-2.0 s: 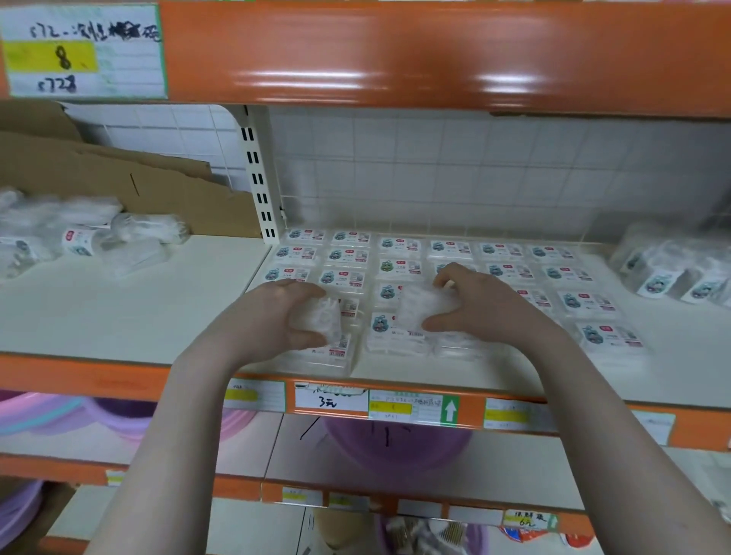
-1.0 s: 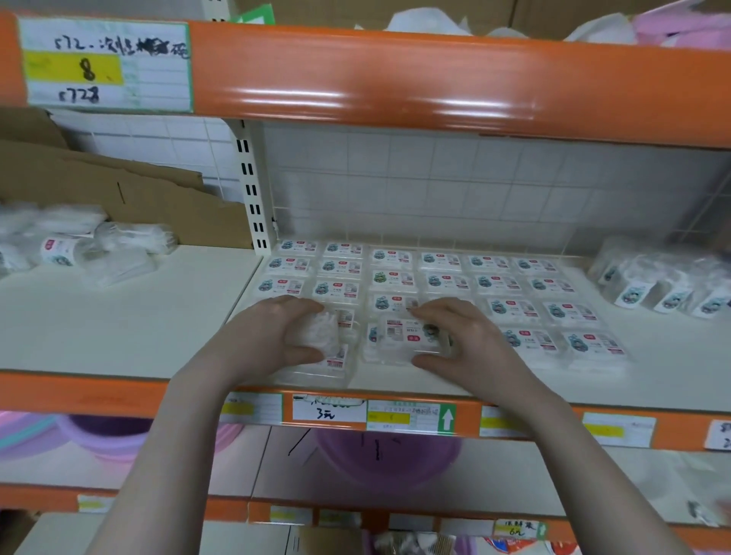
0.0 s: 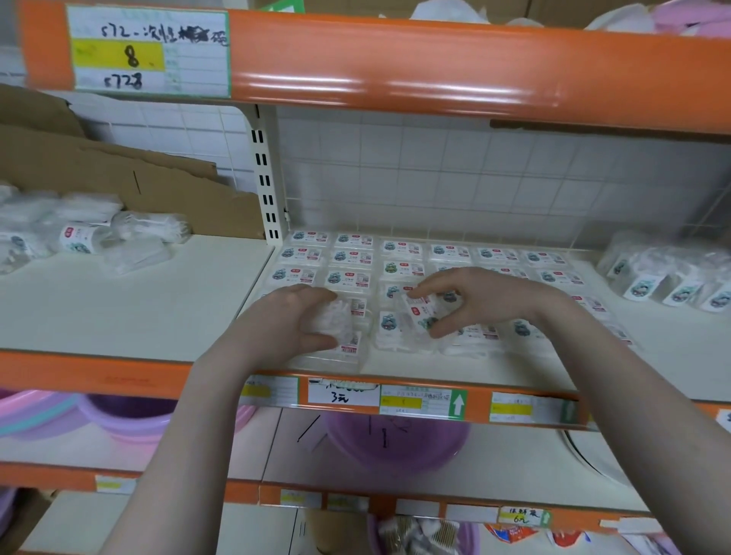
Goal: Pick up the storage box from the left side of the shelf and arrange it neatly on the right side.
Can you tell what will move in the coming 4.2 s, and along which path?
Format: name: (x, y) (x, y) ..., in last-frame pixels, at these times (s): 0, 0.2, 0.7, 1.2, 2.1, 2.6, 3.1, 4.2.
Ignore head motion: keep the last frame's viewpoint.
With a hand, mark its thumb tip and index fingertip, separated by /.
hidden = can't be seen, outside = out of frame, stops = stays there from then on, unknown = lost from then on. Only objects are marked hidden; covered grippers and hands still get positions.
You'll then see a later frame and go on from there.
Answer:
clear flat labeled storage box: (421, 312) (419, 311) (412, 309) (413, 357) (402, 351) stops
clear flat labeled storage box: (330, 319) (330, 319) (329, 320) (329, 320) (325, 316) (376, 316) (483, 323) (484, 305)
left hand: (339, 339)/(340, 289) (339, 338)/(339, 288) (338, 339)/(338, 289) (337, 339)/(338, 289) (336, 335)/(337, 285) (385, 334)/(387, 281) (496, 343)/(488, 290) (493, 300)/(492, 276)
right hand: (424, 330)/(403, 293) (413, 321)/(428, 296) (419, 326)/(397, 290) (407, 375)/(391, 330) (403, 346)/(407, 324) (522, 330)/(526, 324) (574, 328)/(570, 332) (572, 337)/(572, 335)

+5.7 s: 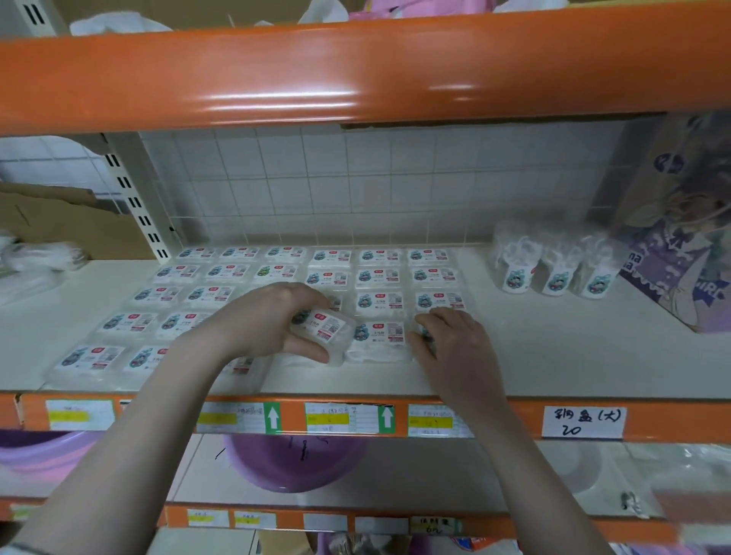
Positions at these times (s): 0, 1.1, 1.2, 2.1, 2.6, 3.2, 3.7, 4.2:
clear flat labeled storage box: (322, 332) (318, 376) (315, 373) (304, 372) (302, 369) hidden hidden hidden
left hand: (332, 362)/(333, 306) (322, 410)/(333, 345) (319, 406)/(329, 343) (318, 385)/(325, 350) (274, 361)/(271, 336) outside outside outside
right hand: (417, 331)/(421, 332) (417, 335)/(424, 333) (417, 334)/(422, 332) (416, 335)/(422, 331) (389, 337)/(397, 329) (88, 399)/(133, 371) outside outside/(6, 277)

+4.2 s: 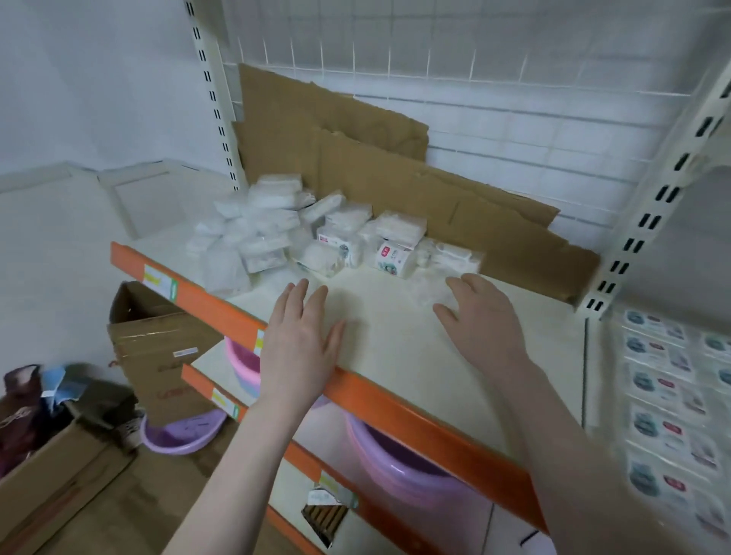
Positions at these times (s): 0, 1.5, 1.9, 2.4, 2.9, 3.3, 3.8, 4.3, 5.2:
clear flat labeled storage box: (433, 289) (469, 316) (468, 316) (468, 317) (473, 327) (482, 336) (537, 396) outside outside
clear round labeled container: (395, 259) (394, 260) (389, 264) (387, 281) (380, 287) (381, 293) (394, 334) (519, 457) outside
left hand: (339, 321)/(317, 303) (369, 281)/(385, 252) (366, 281)/(383, 257) (378, 290)/(393, 259) (393, 287)/(404, 260) (393, 292)/(400, 259) (403, 338)/(419, 296) (535, 470)/(570, 407) outside
right hand: (441, 306)/(453, 285) (454, 317)/(475, 298) (454, 318)/(475, 299) (456, 321)/(474, 302) (460, 328)/(479, 312) (471, 335)/(485, 307) (529, 416)/(544, 360) outside outside

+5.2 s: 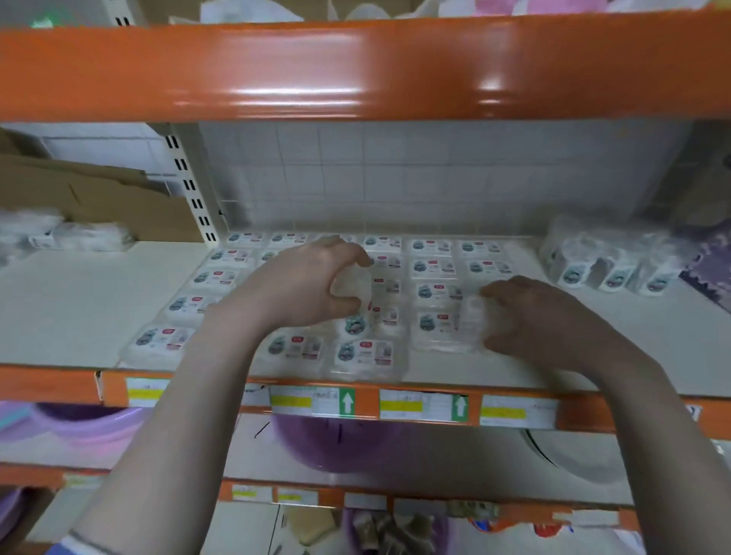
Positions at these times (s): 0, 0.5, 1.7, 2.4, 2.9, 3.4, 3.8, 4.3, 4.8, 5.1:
clear flat labeled storage box: (477, 322) (463, 319) (467, 316) (454, 301) (459, 326) (450, 351) (441, 356) stops
clear round labeled container: (353, 302) (382, 295) (364, 298) (360, 299) (358, 302) (355, 304) (357, 305) (359, 301) (398, 292) (525, 308)
left hand: (360, 301)/(371, 258) (379, 289)/(397, 255) (374, 296)/(374, 266) (372, 292)/(376, 256) (368, 296)/(368, 261) (369, 294)/(370, 261) (372, 294)/(370, 262) (374, 291)/(374, 256) (412, 289)/(415, 248) (510, 302)/(501, 263)
right hand: (480, 336)/(472, 289) (461, 330)/(450, 284) (457, 333)/(460, 293) (449, 315)/(439, 282) (471, 343)/(449, 300) (452, 373)/(435, 329) (442, 377)/(430, 335) (440, 373)/(433, 339) (532, 344)/(537, 333) (626, 352)/(623, 339)

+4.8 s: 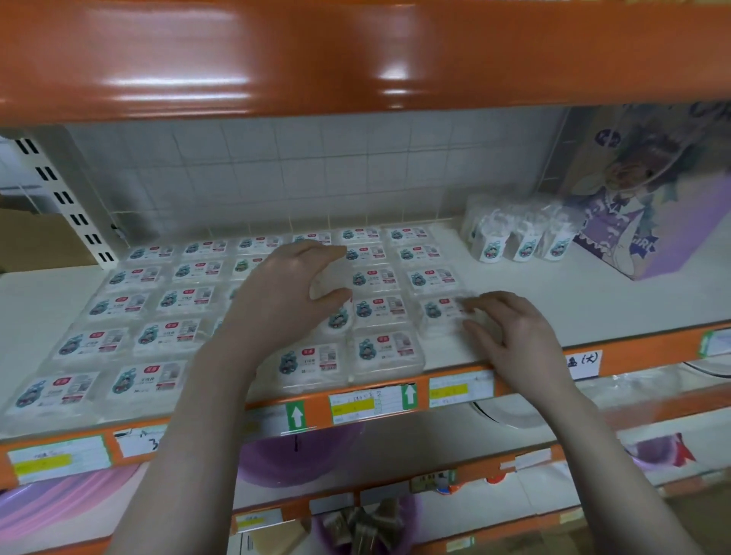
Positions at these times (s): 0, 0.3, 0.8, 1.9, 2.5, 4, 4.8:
clear round labeled container: (333, 296) (458, 293) (583, 273) (578, 245) (569, 248) (549, 283) hidden
left hand: (347, 287)/(346, 244) (443, 287)/(429, 249) (532, 268)/(521, 238) (534, 255)/(510, 229) (521, 255)/(511, 231) (228, 467)/(179, 431) outside
right hand: (467, 322)/(469, 310) (543, 315)/(539, 303) (576, 297)/(569, 283) (575, 291)/(560, 285) (573, 295)/(559, 286) (364, 393)/(372, 355) outside

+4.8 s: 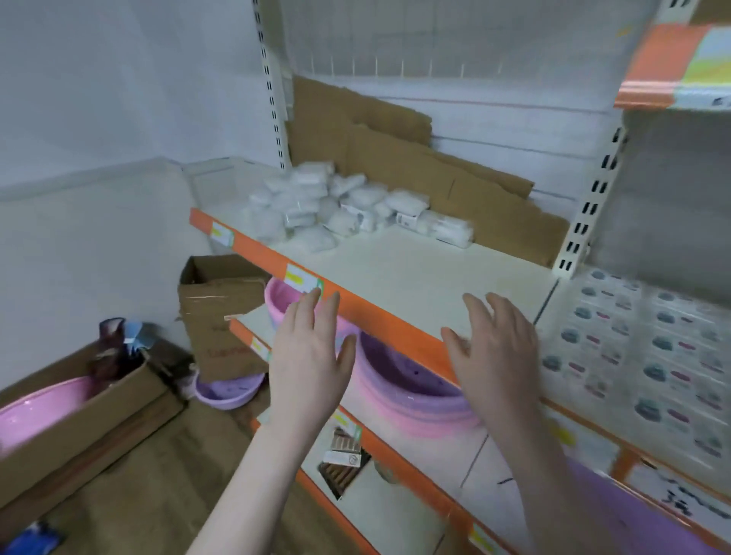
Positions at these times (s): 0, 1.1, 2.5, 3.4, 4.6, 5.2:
clear flat storage box with white contents: hidden (299, 188) (351, 226) (460, 289) outside outside
clear flat storage box with white contents: hidden hidden (270, 223) (336, 251) (621, 421) outside
left hand: (347, 338)/(330, 305) (245, 221)/(236, 202) (264, 229)/(280, 219) (332, 261)/(358, 241) (651, 472)/(636, 394) outside
right hand: (450, 338)/(470, 309) (299, 190)/(316, 179) (340, 234)/(369, 215) (444, 298)/(488, 275) outside outside

